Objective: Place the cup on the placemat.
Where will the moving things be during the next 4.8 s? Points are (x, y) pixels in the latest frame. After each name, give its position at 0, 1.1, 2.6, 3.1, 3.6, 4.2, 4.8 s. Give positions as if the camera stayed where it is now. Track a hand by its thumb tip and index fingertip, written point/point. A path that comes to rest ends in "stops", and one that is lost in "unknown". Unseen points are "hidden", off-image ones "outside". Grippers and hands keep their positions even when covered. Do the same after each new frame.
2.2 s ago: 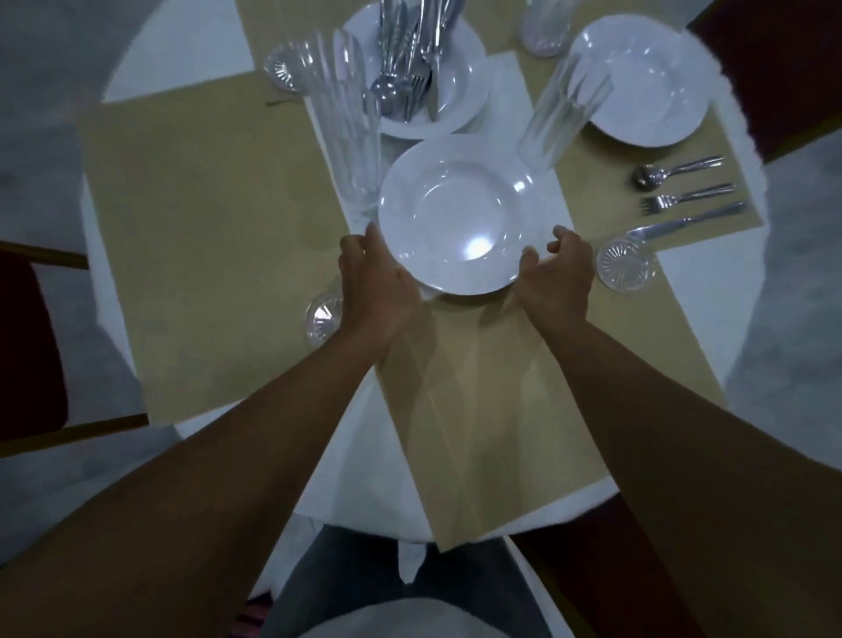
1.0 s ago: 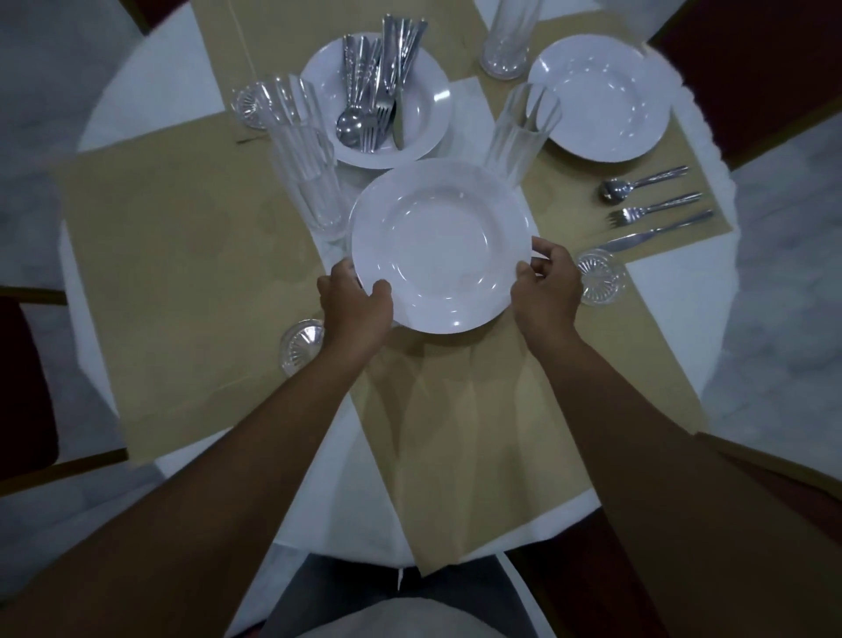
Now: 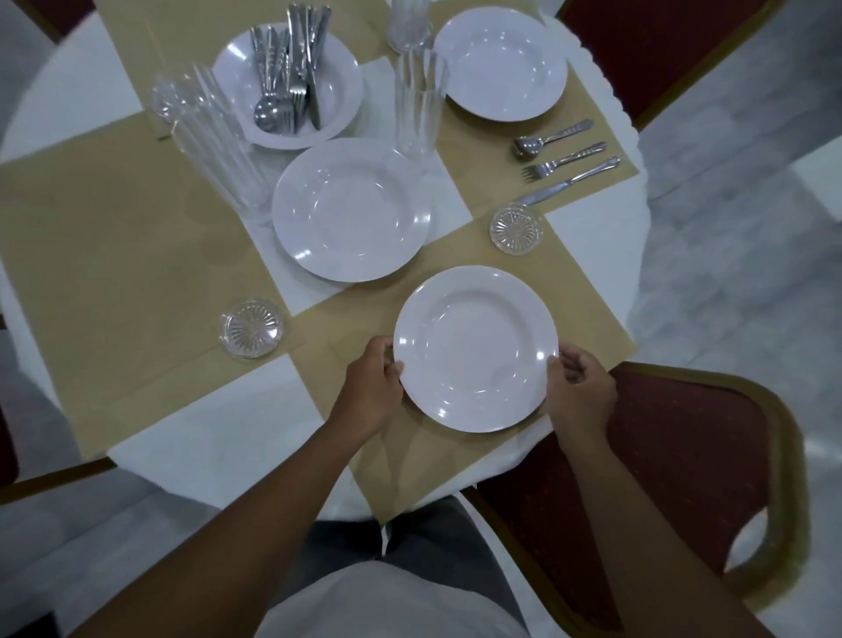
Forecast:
white deep plate: (475, 349) (508, 332) stops
steel table knife: hidden hidden (310, 86) (314, 73) (305, 74) (301, 74) (299, 37)
left hand: (399, 358)/(399, 343) (385, 311)/(384, 300) (256, 47)/(271, 53) (248, 39)/(270, 45) (257, 43)/(275, 47) (263, 68)/(288, 69) (274, 65)/(293, 73)
right hand: (557, 357)/(559, 343) (526, 313)/(524, 290) (312, 58)/(303, 49) (322, 61)/(315, 72) (308, 68)/(301, 63) (311, 59)/(305, 62) (301, 50)/(305, 54)

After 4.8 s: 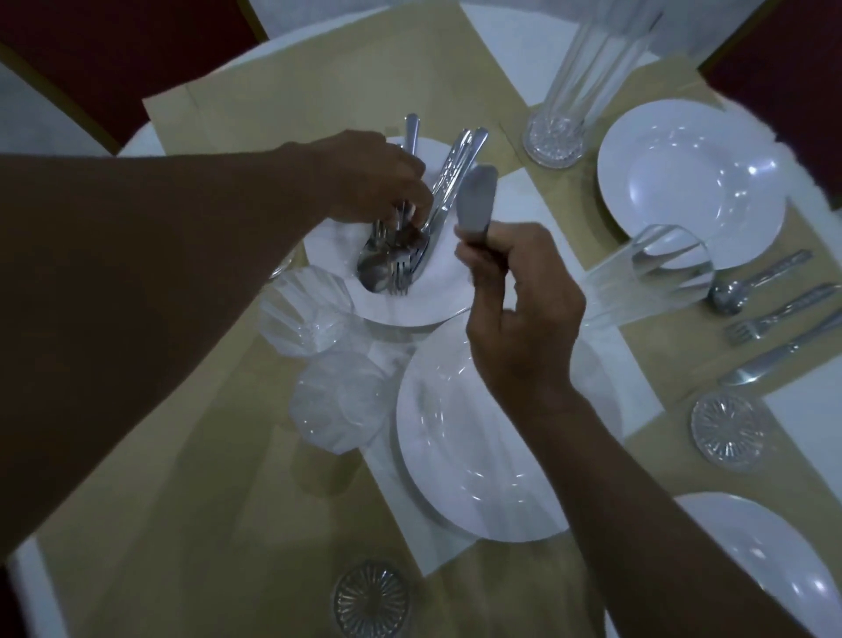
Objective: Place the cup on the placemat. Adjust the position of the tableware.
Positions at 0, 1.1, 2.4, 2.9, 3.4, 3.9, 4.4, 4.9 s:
steel table knife: (479, 224) (496, 365) (570, 448) outside outside outside (492, 636) outside
steel fork: hidden (398, 234) (514, 328) (423, 618) outside outside outside outside
left hand: (392, 207)/(414, 214) (397, 207)/(396, 215) (473, 382)/(484, 344) outside outside outside outside outside
right hand: (482, 245)/(481, 243) (494, 392)/(496, 384) (615, 541)/(592, 519) outside outside outside outside outside

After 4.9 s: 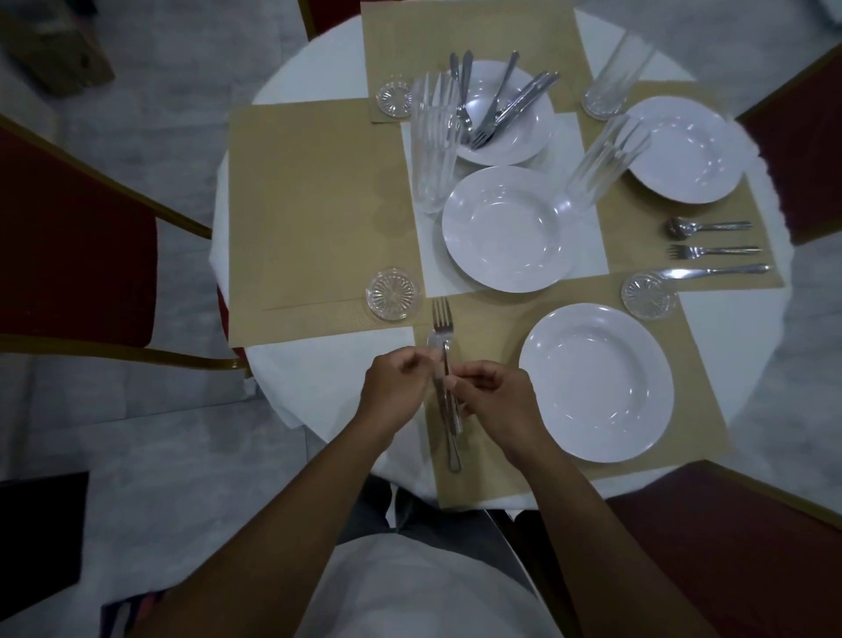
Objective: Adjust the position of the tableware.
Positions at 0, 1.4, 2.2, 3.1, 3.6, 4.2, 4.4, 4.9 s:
steel fork: (447, 366) (466, 407) stops
steel spoon: hidden hidden (455, 79) (461, 75) (483, 69) (506, 294) (501, 350) (496, 397)
left hand: (435, 349)/(441, 356) (414, 378)/(404, 347) (398, 196)/(401, 148) (400, 208)/(404, 155) (399, 207)/(403, 154) (405, 225)/(406, 203) (421, 337)/(425, 316) (438, 425)/(423, 360)
right hand: (447, 378)/(449, 371) (476, 382)/(479, 394) (518, 151)/(513, 144) (473, 100)/(461, 102) (501, 82)/(498, 84) (501, 296)/(504, 289) (499, 348)/(501, 341) (497, 393)/(493, 393)

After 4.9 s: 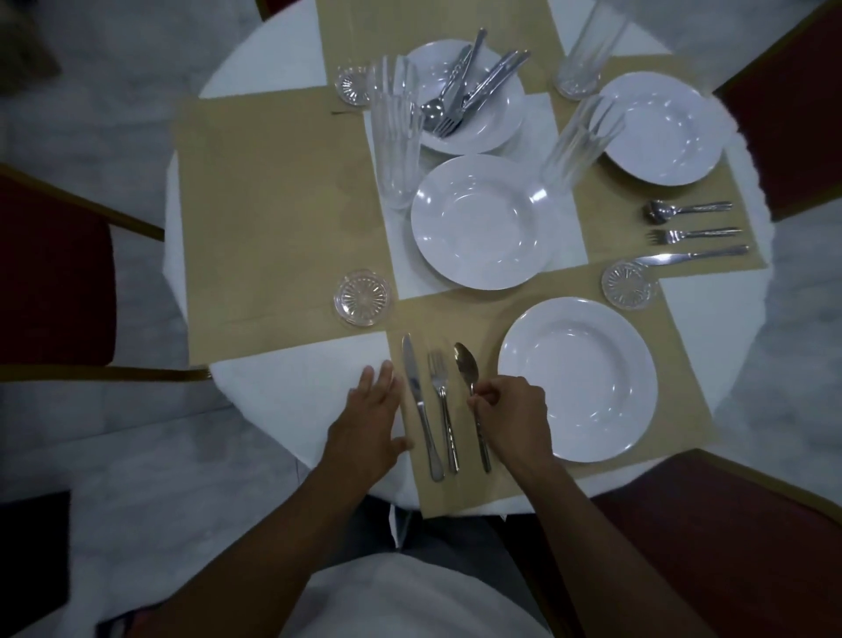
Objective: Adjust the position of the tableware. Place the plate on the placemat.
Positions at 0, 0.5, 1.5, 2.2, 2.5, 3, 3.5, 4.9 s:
tall clear drinking glass: (580, 143) (580, 143) (580, 143) (580, 143) (586, 140) (679, 225) (674, 263) (668, 262)
left hand: (416, 433)/(397, 366) (414, 435)/(397, 368) (444, 328)/(455, 324) (438, 318)/(446, 315) (445, 315)/(449, 313) (442, 316)/(447, 318) (431, 315)/(438, 313) (512, 355)/(511, 317)
right hand: (474, 396)/(471, 397) (481, 389)/(481, 402) (518, 347)/(514, 329) (566, 161)/(611, 152) (552, 151)/(591, 144) (641, 217)/(699, 205) (645, 261)/(697, 250) (645, 393)/(652, 384)

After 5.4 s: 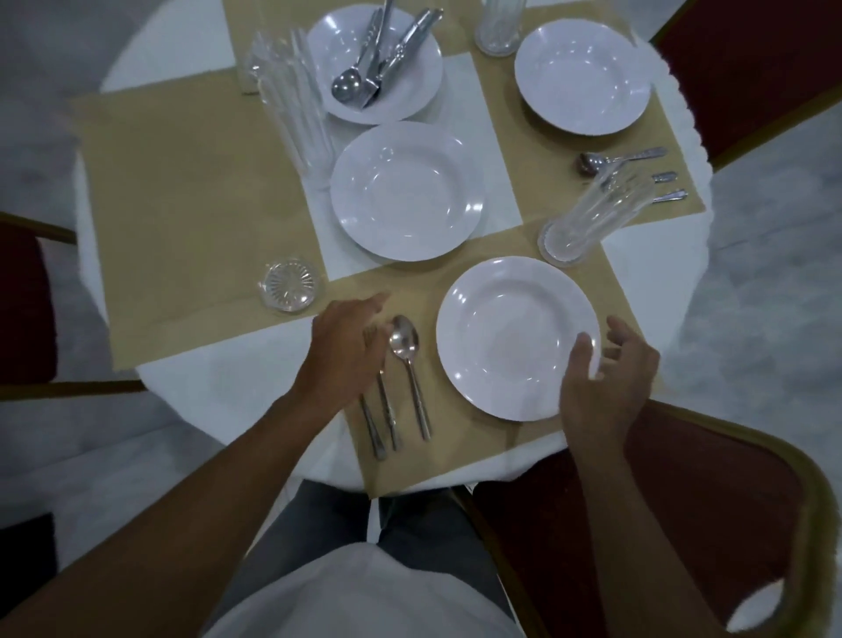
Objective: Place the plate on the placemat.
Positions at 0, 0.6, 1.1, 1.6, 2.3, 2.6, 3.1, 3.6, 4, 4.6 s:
steel fork: (388, 410) (385, 375) (384, 381) (382, 392) (382, 392) (381, 387) stops
left hand: (382, 328)/(384, 294) (371, 413)/(345, 364) (374, 422)/(347, 368) (361, 415)/(339, 364) (374, 425)/(348, 369) (374, 427)/(349, 372) (374, 426)/(350, 371) (368, 420)/(345, 367) (364, 416)/(344, 368) (336, 410)/(334, 366)
right hand: (585, 337)/(610, 320) (382, 391)/(380, 391) (386, 396)/(383, 392) (409, 405)/(408, 388) (402, 404)/(402, 391) (387, 402)/(387, 391) (387, 400)/(387, 398) (423, 407)/(424, 402) (422, 405)/(424, 399) (367, 400)/(365, 385)

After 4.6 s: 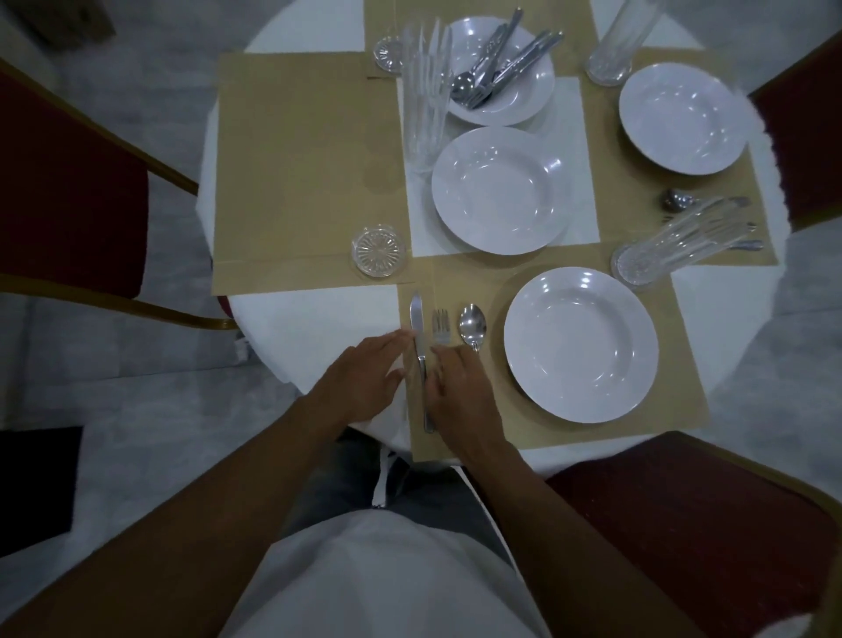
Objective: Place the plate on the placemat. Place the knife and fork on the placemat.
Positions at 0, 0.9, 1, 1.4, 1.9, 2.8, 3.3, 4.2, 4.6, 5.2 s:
left hand: (403, 371)/(407, 332) (236, 310)/(245, 267) (219, 310)/(230, 266) (148, 263)/(164, 217) (118, 187)/(150, 150) (104, 77)/(148, 59) (139, 26)/(183, 20) outside (304, 22)/(337, 43) (459, 16)/(461, 41)
right hand: (435, 368)/(433, 354) (254, 309)/(257, 274) (235, 304)/(241, 269) (189, 258)/(215, 229) (181, 189)/(213, 166) (144, 111)/(182, 105) (173, 60)/(209, 60) (226, 1)/(253, 20) (284, 56)/(310, 79) (373, 157)/(392, 173)

